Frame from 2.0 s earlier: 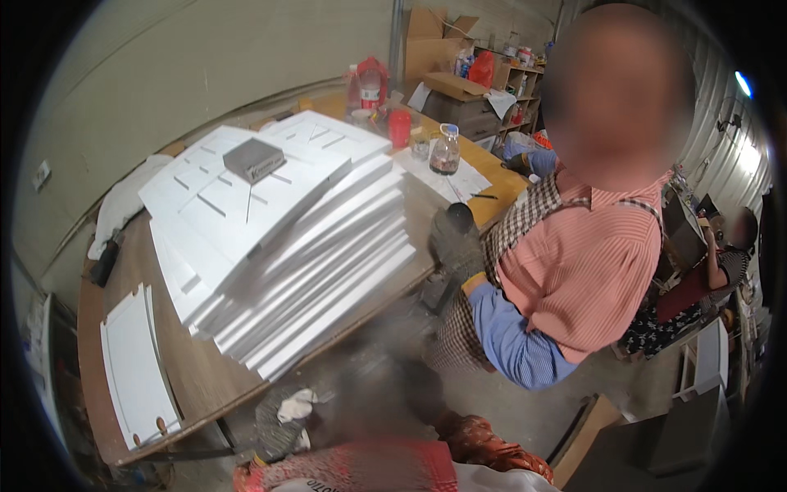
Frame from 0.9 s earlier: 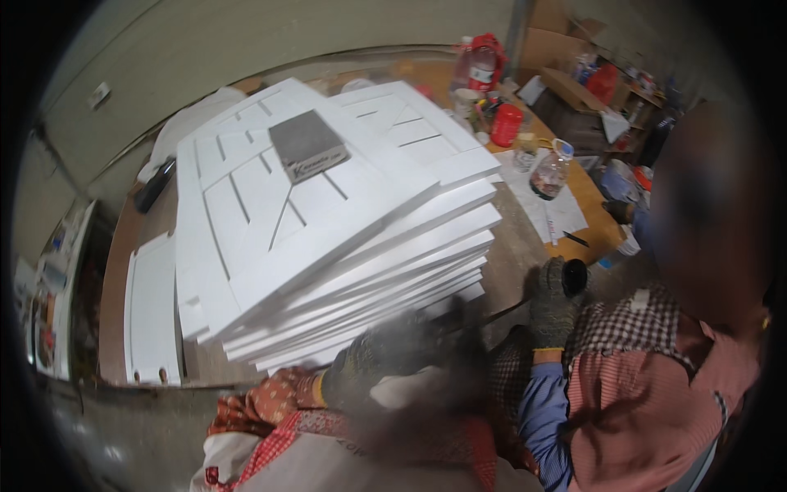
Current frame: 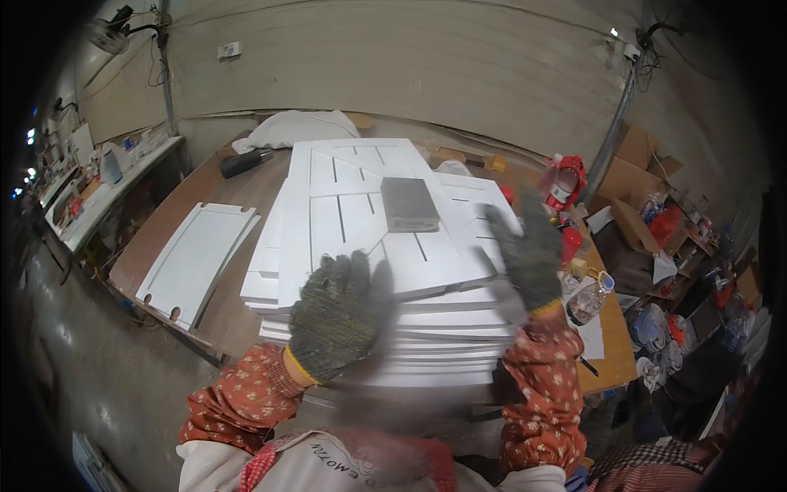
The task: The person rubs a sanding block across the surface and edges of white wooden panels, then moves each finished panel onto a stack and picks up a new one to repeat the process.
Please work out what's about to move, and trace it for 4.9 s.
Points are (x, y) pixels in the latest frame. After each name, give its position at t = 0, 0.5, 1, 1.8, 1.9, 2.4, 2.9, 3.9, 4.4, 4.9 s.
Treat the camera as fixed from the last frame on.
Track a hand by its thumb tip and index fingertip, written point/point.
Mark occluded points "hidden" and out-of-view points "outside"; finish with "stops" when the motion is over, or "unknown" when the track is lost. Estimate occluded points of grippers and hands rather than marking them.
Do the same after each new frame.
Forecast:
grey sanding block: (409, 204) (366, 219) (413, 239) (515, 284) (499, 294) (500, 235) (444, 217) (467, 224) (476, 229) (505, 254)
white grooved wooden panel: (371, 215) (373, 227) (378, 225) (419, 244) (420, 246) (375, 234) (375, 233) (389, 261) (376, 258) (372, 251)
left hand: (385, 303)/(383, 263) (292, 312)/(297, 274) (320, 317)/(345, 278) (379, 302)/(387, 240) (379, 297)/(379, 236) (291, 252)/(278, 214) (354, 184)/(345, 166) (376, 182)/(366, 172) (370, 182)/(362, 170) (347, 180)/(344, 169)
right hand: (489, 231)/(504, 196) (372, 248)/(367, 219) (411, 234)/(408, 210) (512, 315)/(528, 265) (501, 326)/(520, 278) (495, 262)/(504, 224) (456, 249)/(449, 225) (481, 253)/(453, 231) (491, 256)/(467, 234) (522, 286)/(504, 256)

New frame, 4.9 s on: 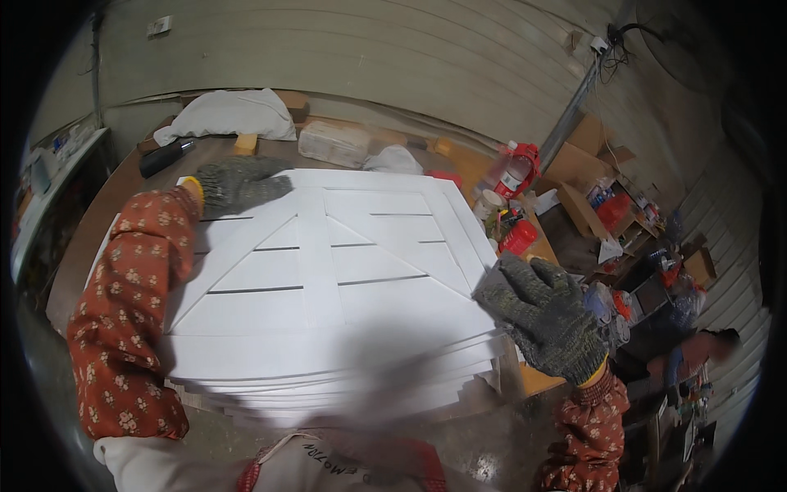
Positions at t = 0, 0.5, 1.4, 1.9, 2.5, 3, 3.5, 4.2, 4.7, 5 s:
grey sanding block: (492, 290) (455, 266) (443, 244) (435, 240) (454, 229) (500, 237) (482, 275) (558, 300) (499, 299) (493, 295)
white grooved wooden panel: (317, 264) (317, 245) (311, 228) (298, 227) (296, 236) (314, 244) (323, 255) (381, 284) (334, 282) (326, 282)
left hand: (283, 186)/(279, 167) (263, 169)/(268, 147) (244, 163)/(248, 149) (255, 165)/(260, 147) (326, 176)/(318, 158) (348, 177)/(335, 160) (357, 188)/(338, 166) (363, 186)/(356, 169) (394, 202)/(359, 179) (397, 205)/(361, 179)
right hand: (507, 322)/(488, 290) (461, 316)/(458, 283) (443, 286)/(447, 264) (436, 284)/(439, 255) (446, 281)/(458, 241) (479, 305)/(517, 268) (466, 337)/(504, 305) (559, 326)/(586, 290) (506, 335)/(514, 291) (496, 332)/(496, 289)

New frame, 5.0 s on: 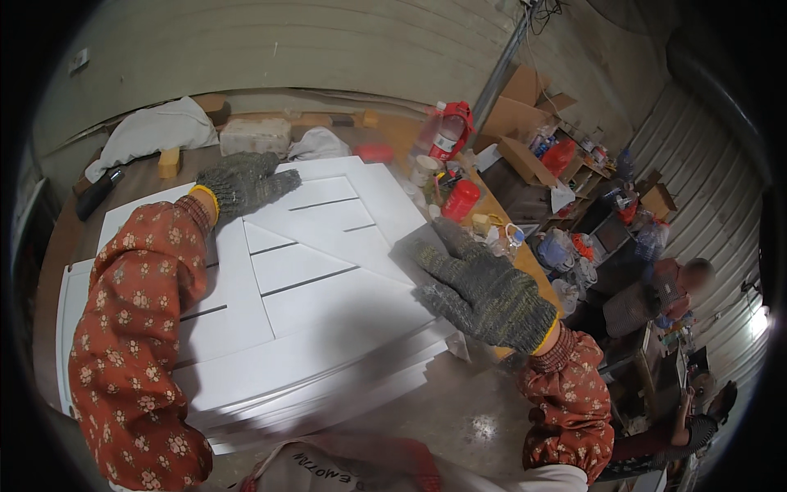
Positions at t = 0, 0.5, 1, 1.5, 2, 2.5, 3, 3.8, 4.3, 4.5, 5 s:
grey sanding block: (416, 255) (407, 245) (440, 212) (485, 321) (457, 305) (457, 305) (457, 305) hidden hidden hidden hidden
white grooved wooden panel: (252, 277) (279, 266) (278, 263) (274, 261) (242, 248) (239, 253) (256, 260) (264, 284) (271, 293) (284, 296) (300, 296)
small flat metal blade: hidden hidden hidden hidden hidden hidden hidden (506, 307) (413, 246) (409, 243) (386, 230)
left hand: (300, 183)/(267, 166) (281, 177)/(265, 162) (272, 174)/(262, 158) (255, 175)/(254, 157) (214, 180)/(241, 160) (216, 186)/(243, 160) (229, 185)/(253, 164) (296, 185)/(264, 179) (310, 186)/(276, 187) (309, 183)/(277, 186) (309, 182)/(282, 175)
right hand: (419, 295)/(410, 249) (415, 290)/(407, 246) (454, 253)/(453, 222) (487, 323)/(492, 317) (444, 302)/(456, 291) (395, 336)/(401, 324) (422, 395)/(420, 377) (505, 326)/(510, 299) (416, 264)/(421, 255) (413, 265)/(423, 255) (405, 264)/(407, 249)

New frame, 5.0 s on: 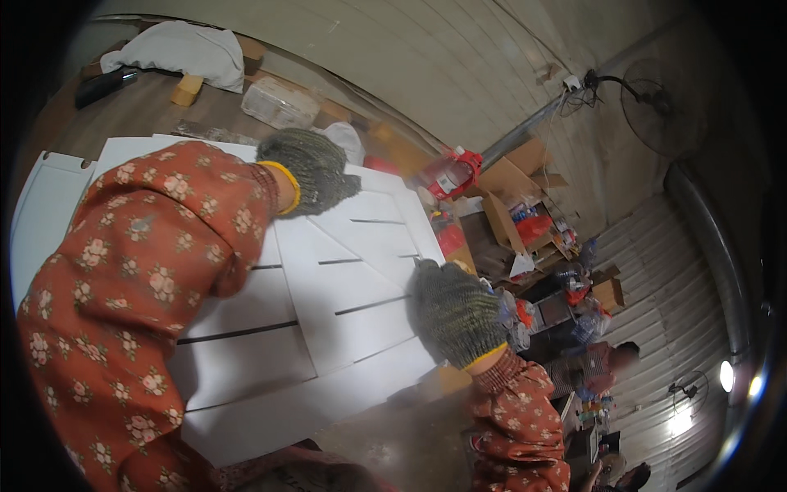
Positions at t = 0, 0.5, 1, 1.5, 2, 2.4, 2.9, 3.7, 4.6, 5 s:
white grooved wooden panel: (301, 295) (313, 297) (294, 292) (271, 271) (270, 254) (343, 282) (300, 295) (284, 291) (265, 307) (302, 301)
small flat metal blade: (417, 263) (422, 271) (459, 276) (463, 316) (470, 303) (467, 293) (437, 336) (382, 298) (364, 271) (357, 262)
left hand: (356, 187)/(323, 164) (358, 185)/(325, 169) (356, 188)/(321, 169) (345, 184)/(310, 165) (345, 186)/(306, 163) (277, 366)/(306, 307) (174, 407)/(146, 343) (165, 411)/(126, 324) outside/(289, 463) outside/(296, 442)
right hand: (426, 300)/(430, 287) (427, 309)/(428, 289) (465, 289)/(465, 275) (457, 338)/(471, 314) (463, 322)/(478, 297) (454, 306)/(460, 283) (442, 355)/(453, 327) (403, 324)/(393, 284) (368, 278)/(364, 243) (371, 277)/(374, 268)

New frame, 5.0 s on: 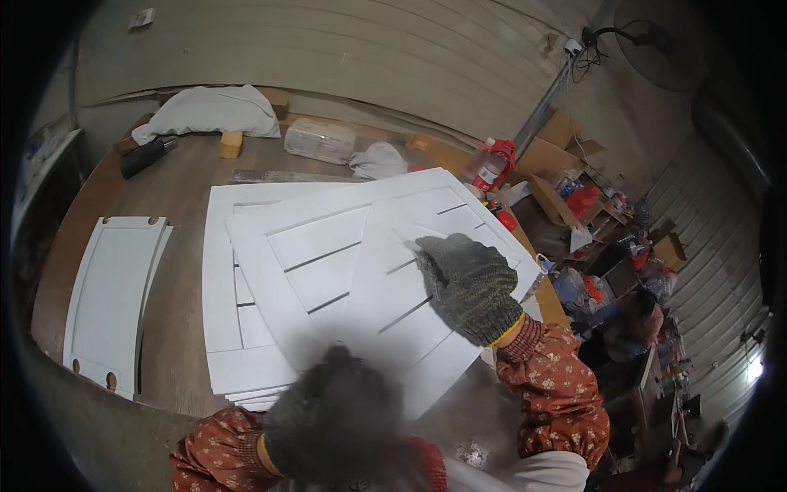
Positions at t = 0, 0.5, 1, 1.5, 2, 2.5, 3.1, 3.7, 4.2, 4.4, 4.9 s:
white grooved wooden panel: (375, 277) (380, 271) (382, 270) (379, 266) (380, 268) (371, 280) (419, 279) (487, 284) (453, 274) (442, 279) (439, 286)
small flat metal blade: (413, 246) (415, 253) (407, 252) (393, 223) (390, 220) (459, 210) (521, 330) (551, 393) (534, 369) (533, 352) (544, 284)
left hand: (395, 446)/(379, 390) (412, 431)/(409, 398) (412, 426)/(409, 397) (405, 429)/(403, 400) (401, 431)/(395, 408) (408, 441)/(411, 399) (337, 385)/(354, 364) (461, 346)/(477, 313) (451, 328)/(462, 302) (447, 338)/(450, 293) (429, 350)/(461, 318)
right hand: (426, 255)/(428, 249) (429, 271)/(434, 266) (415, 278)/(419, 269) (404, 248)/(402, 233) (409, 242)/(407, 231) (469, 236)/(470, 214) (515, 356)/(518, 343) (555, 383)/(548, 384) (537, 376)/(531, 377) (537, 357)/(530, 360) (545, 299)/(538, 282)

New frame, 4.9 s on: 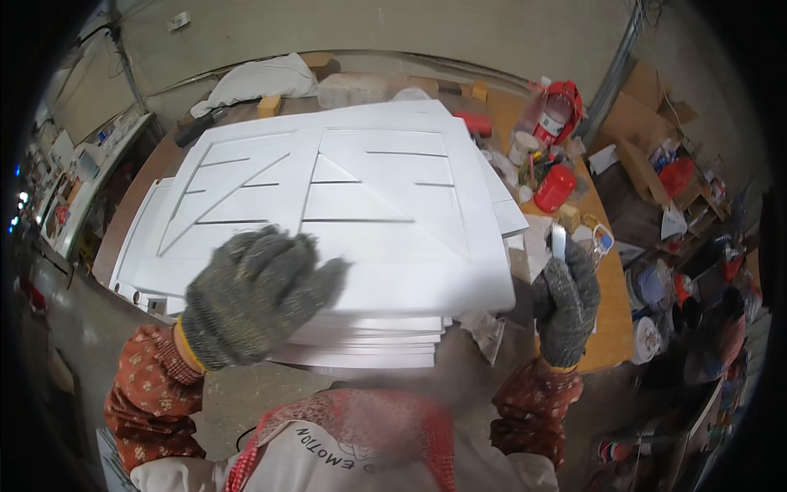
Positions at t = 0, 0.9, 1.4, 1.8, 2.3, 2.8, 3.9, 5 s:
white grooved wooden panel: (314, 209) (317, 217) (298, 196) (306, 176) (375, 124) (377, 112) (339, 184) (353, 170)
small flat metal blade: (558, 242) (487, 180) (448, 191) (411, 203) hidden hidden (324, 211) (300, 236)
left hand: (306, 296)/(332, 257) (256, 298)/(252, 251) (361, 373)/(357, 327) (297, 303)/(300, 251) (308, 243)/(316, 182) (347, 209)/(362, 152) (239, 195)/(241, 168) (242, 200)/(245, 174)
right hand: (555, 268)/(551, 238) (490, 207)/(491, 165) (435, 192)/(421, 156) (425, 225)/(413, 185) (307, 230)/(307, 214) (306, 206)/(307, 189) (360, 234)/(328, 201) (331, 241)/(329, 228)

